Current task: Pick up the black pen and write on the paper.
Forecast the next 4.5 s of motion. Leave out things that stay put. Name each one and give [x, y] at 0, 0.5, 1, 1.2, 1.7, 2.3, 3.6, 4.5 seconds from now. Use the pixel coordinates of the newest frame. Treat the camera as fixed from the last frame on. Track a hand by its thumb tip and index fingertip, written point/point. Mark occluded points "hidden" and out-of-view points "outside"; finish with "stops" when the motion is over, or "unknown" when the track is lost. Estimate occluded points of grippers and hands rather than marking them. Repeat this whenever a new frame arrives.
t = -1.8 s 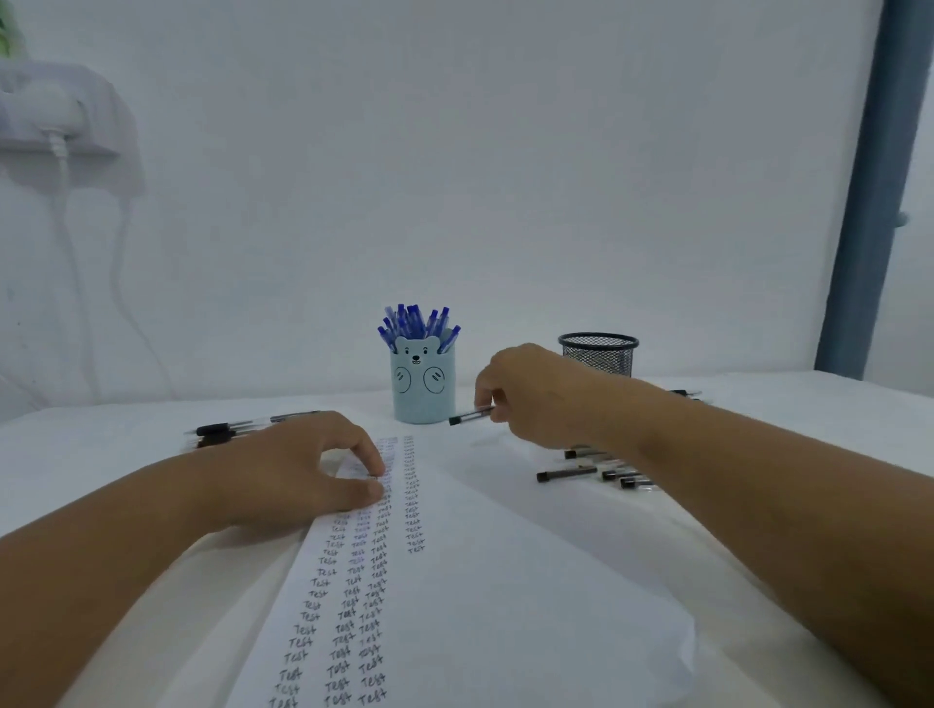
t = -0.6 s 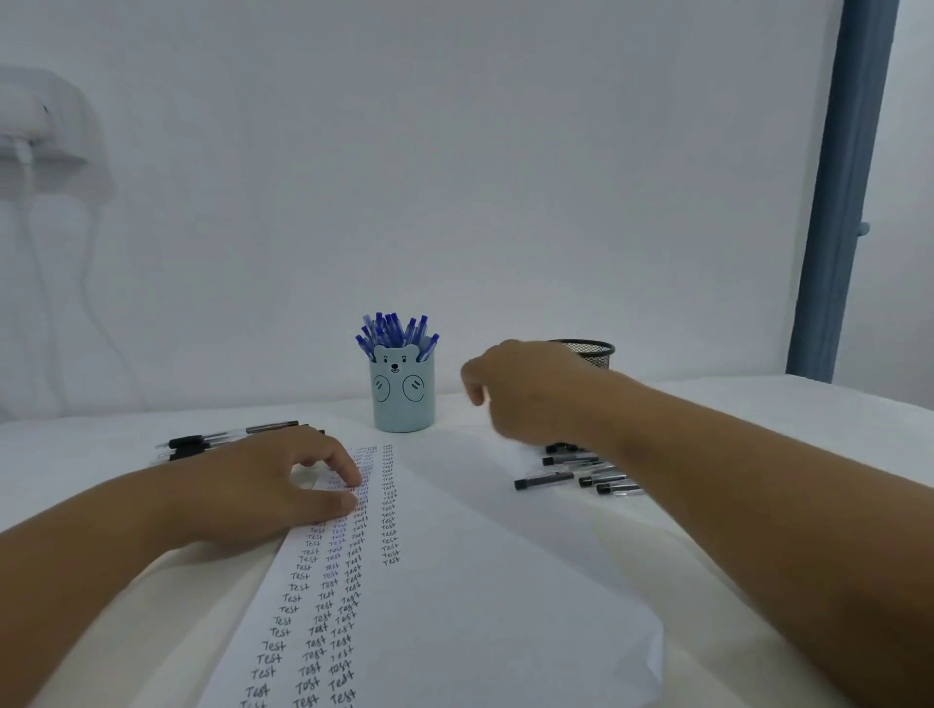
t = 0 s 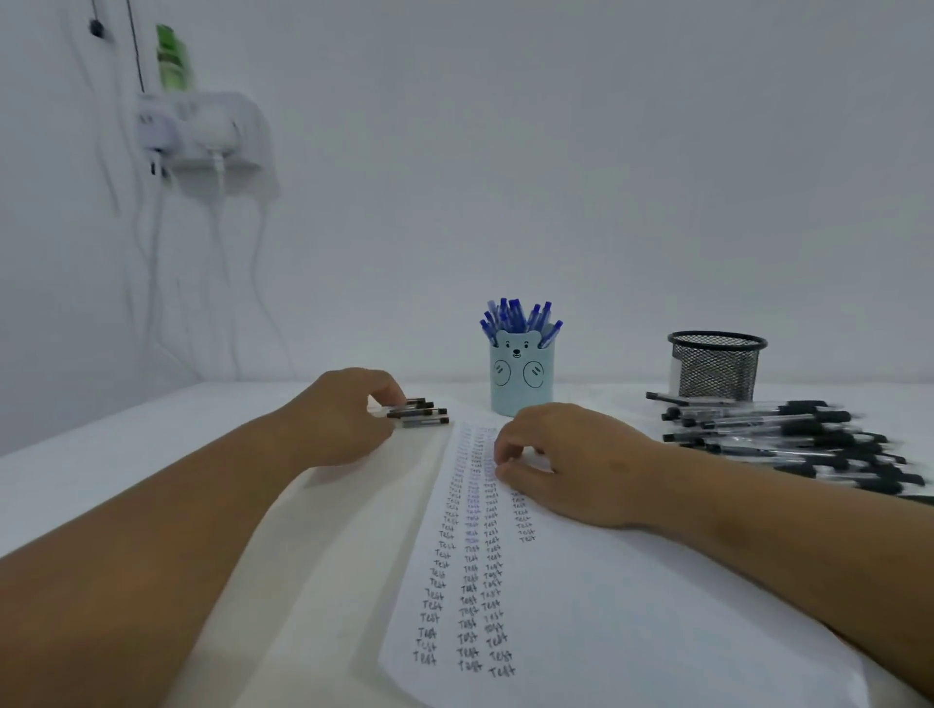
black pen with clear barrel: [412, 422] [404, 432] [414, 384] [367, 354] [376, 367] [399, 365] [565, 406] [543, 434]
left hand: [388, 418]/[405, 405] [393, 433]/[397, 431] [412, 374]/[429, 394] [341, 307]/[367, 318] [325, 310]/[340, 346] [347, 314]/[359, 339] [480, 515]/[490, 469] [483, 525]/[493, 475]
right hand: [495, 462]/[499, 466] [491, 465]/[496, 467] [492, 466]/[495, 468] [492, 465]/[495, 467] [492, 466]/[496, 469] [479, 447]/[483, 412] [466, 461]/[529, 470] [483, 495]/[535, 507]

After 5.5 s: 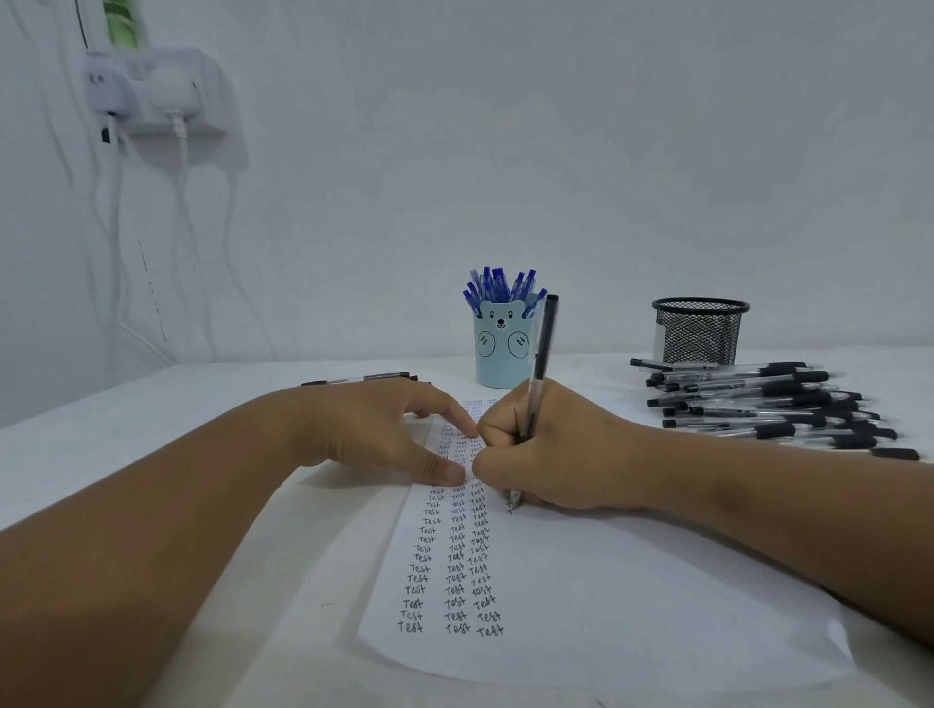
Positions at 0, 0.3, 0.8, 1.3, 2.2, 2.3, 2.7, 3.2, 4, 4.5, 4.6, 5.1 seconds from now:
black pen with clear barrel: [534, 400] [533, 401] [531, 399] [535, 400] [537, 399] [535, 401] [549, 381] [551, 357] [702, 378] hidden hidden hidden
left hand: [469, 488]/[485, 441] [470, 488]/[485, 441] [470, 488]/[484, 440] [469, 486]/[485, 442] [472, 489]/[485, 442] [470, 489]/[485, 442] [471, 486]/[484, 440] [473, 468]/[482, 435] [538, 426]/[534, 424] [517, 428]/[517, 429] [513, 428]/[514, 427] [507, 431]/[512, 430]
right hand: [471, 464]/[530, 464] [481, 467]/[534, 470] [478, 470]/[534, 469] [484, 469]/[539, 466] [488, 464]/[539, 462] [486, 465]/[539, 464] [480, 432]/[532, 457] [535, 349]/[535, 368] [697, 380]/[672, 375] [739, 386]/[713, 378] [733, 387]/[710, 386] [767, 384]/[720, 386]

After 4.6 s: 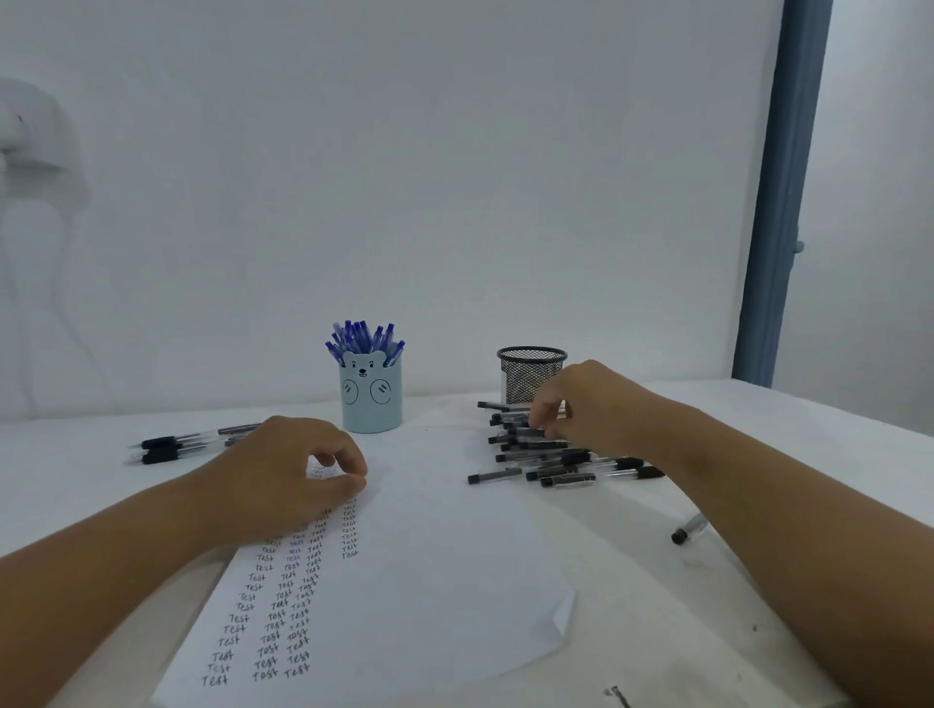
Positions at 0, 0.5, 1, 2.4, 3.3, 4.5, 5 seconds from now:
black pen with clear barrel: hidden hidden hidden hidden hidden [171, 373] [201, 414]
left hand: [360, 475]/[360, 474] [355, 478]/[359, 476] [389, 473]/[389, 475] [546, 463]/[546, 461] [259, 411]/[279, 407] [162, 367]/[180, 366] [138, 360]/[166, 389]
right hand: [548, 424]/[532, 425] [571, 421]/[539, 424] [561, 410]/[543, 416] [617, 458]/[613, 456] [375, 422]/[370, 424] [327, 460]/[322, 467] [326, 465]/[318, 467]

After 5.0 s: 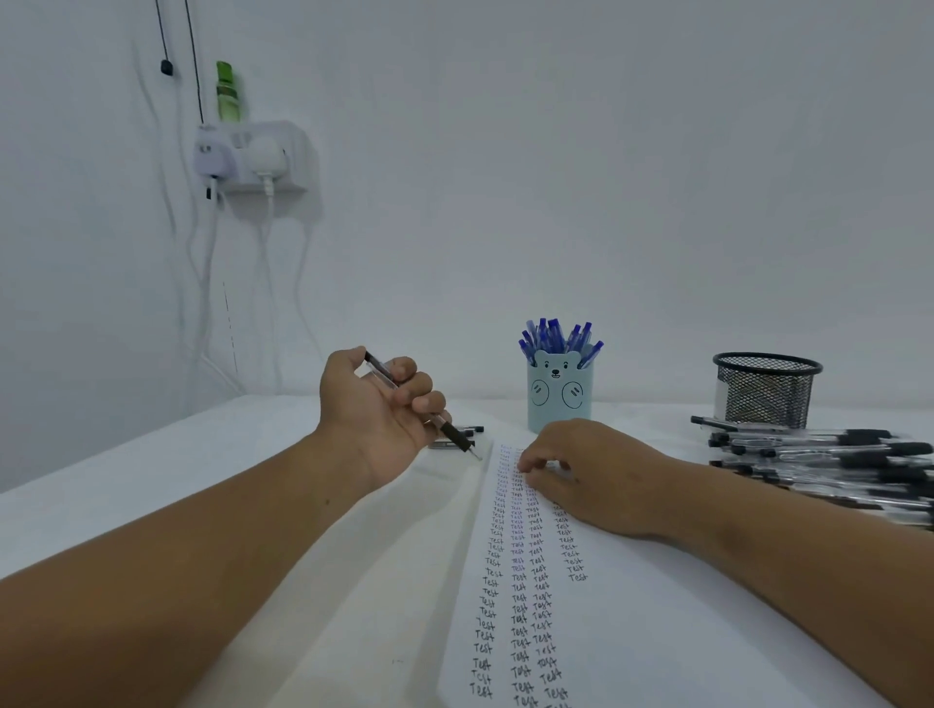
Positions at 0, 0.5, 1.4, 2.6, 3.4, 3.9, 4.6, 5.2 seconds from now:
black pen with clear barrel: [420, 404] [428, 396] [513, 395] [620, 467] stops
left hand: [372, 350]/[396, 379] [377, 351]/[403, 370] [446, 365]/[490, 386] [516, 556]/[530, 502] stops
right hand: [528, 468]/[515, 468] [525, 468]/[511, 456] [546, 423]/[554, 426] [548, 534]/[604, 545] [541, 540]/[602, 551] [546, 547]/[601, 554] [555, 548]/[608, 550] [556, 546]/[612, 549]

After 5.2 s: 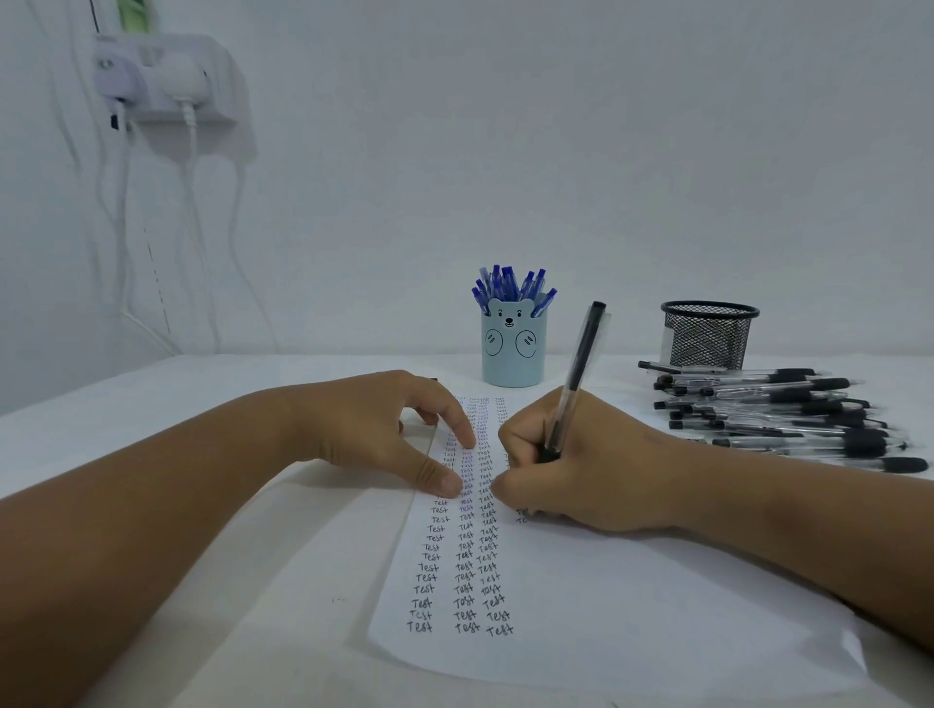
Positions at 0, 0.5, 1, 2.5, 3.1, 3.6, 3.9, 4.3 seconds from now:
black pen with clear barrel: [563, 407] [563, 404] [562, 404] [648, 381] hidden hidden hidden hidden
left hand: [461, 494]/[479, 448] [461, 492]/[479, 449] [461, 492]/[479, 449] [475, 453]/[474, 438] [476, 449]/[479, 437] [426, 390]/[434, 387] [367, 405]/[377, 406] [397, 394]/[406, 384]
right hand: [504, 484]/[558, 482] [509, 481]/[559, 479] [509, 479]/[559, 473] [658, 369]/[632, 377] [774, 365]/[734, 368] [558, 408]/[542, 404] [540, 432]/[536, 442] [538, 433]/[533, 441]

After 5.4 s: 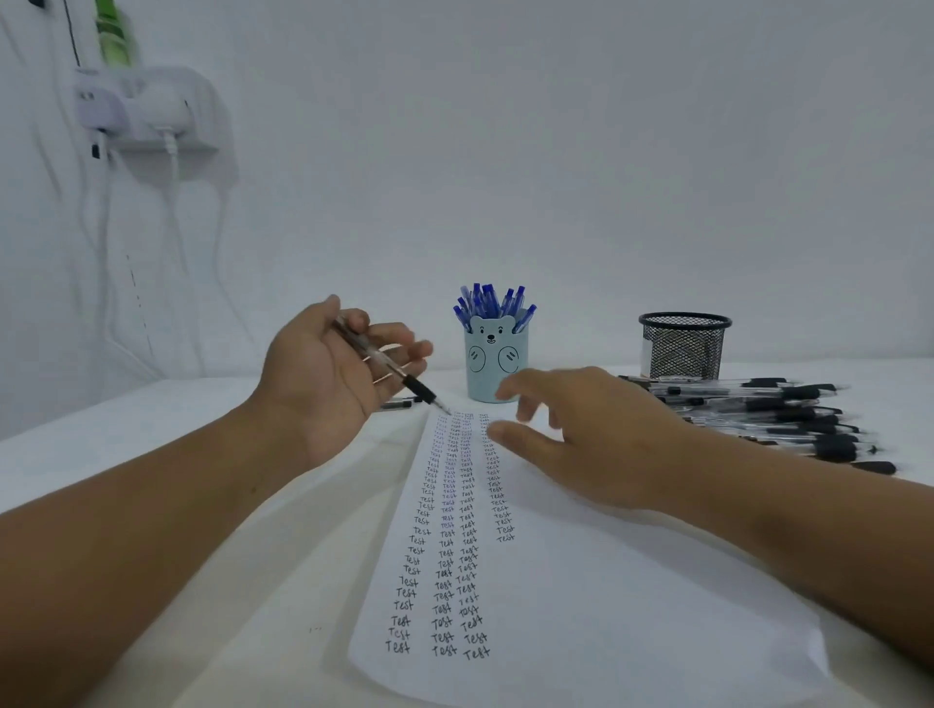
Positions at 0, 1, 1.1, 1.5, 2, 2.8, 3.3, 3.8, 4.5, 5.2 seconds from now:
black pen with clear barrel: [391, 365] [561, 397] [565, 405] [556, 424] [548, 431] [551, 431] [551, 430] [553, 429] [557, 426] [575, 371]
left hand: [344, 296]/[362, 328] [463, 506]/[476, 445] stops
right hand: [492, 425]/[491, 398] [468, 439]/[490, 449] [466, 451]/[491, 467] [455, 497]/[527, 501] [467, 506]/[533, 506] [481, 503]/[540, 502] [486, 504]/[541, 501] [491, 499]/[545, 494] [494, 495]/[549, 488] [490, 391]/[539, 430]

